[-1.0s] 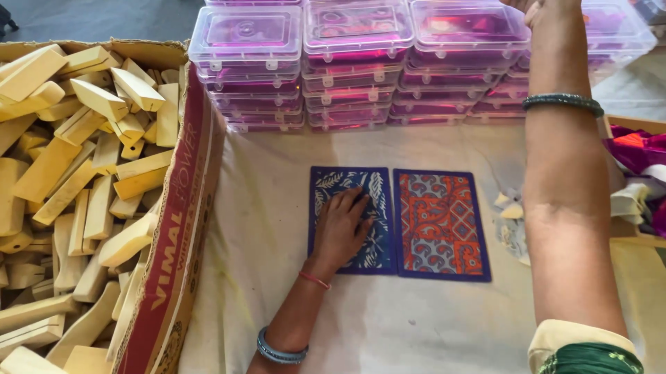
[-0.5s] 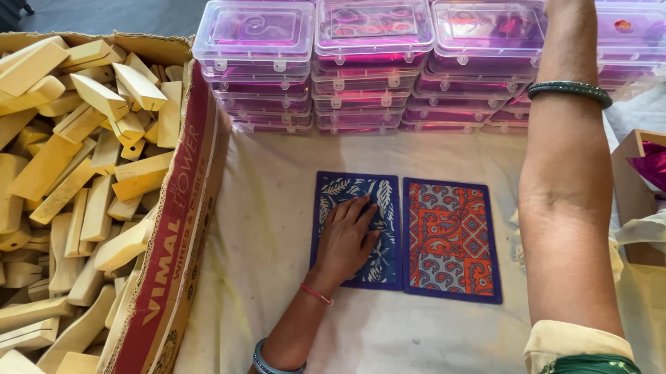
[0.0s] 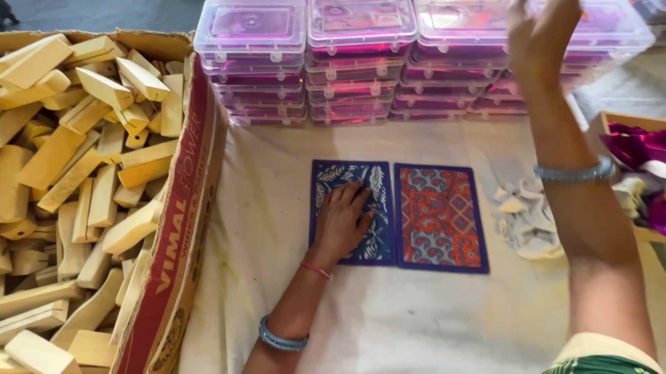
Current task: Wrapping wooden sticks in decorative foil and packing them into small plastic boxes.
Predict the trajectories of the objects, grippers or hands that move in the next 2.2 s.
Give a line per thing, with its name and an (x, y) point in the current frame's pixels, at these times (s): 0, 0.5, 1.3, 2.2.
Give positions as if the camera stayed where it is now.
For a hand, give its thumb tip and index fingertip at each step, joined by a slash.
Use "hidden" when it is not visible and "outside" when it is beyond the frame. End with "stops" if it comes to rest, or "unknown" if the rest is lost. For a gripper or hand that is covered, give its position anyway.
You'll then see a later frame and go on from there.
crumpled white cloth: (526, 218) (531, 226) (478, 246) (449, 208)

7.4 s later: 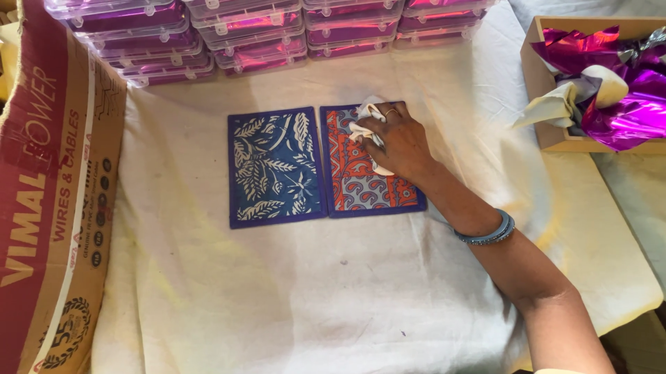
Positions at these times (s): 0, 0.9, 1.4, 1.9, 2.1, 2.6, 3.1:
crumpled white cloth: (368, 128) (372, 125) (400, 107) (348, 143) (381, 117) (355, 146) (364, 137)
slotted wooden stick: hidden hidden (342, 141) (357, 141) (360, 145) (358, 149) (355, 153)
right hand: (365, 142)/(359, 123) (362, 144)/(360, 123) (383, 105)/(384, 100) (345, 161)/(341, 141) (370, 128)/(368, 113) (345, 161)/(347, 148) (360, 146)/(364, 133)

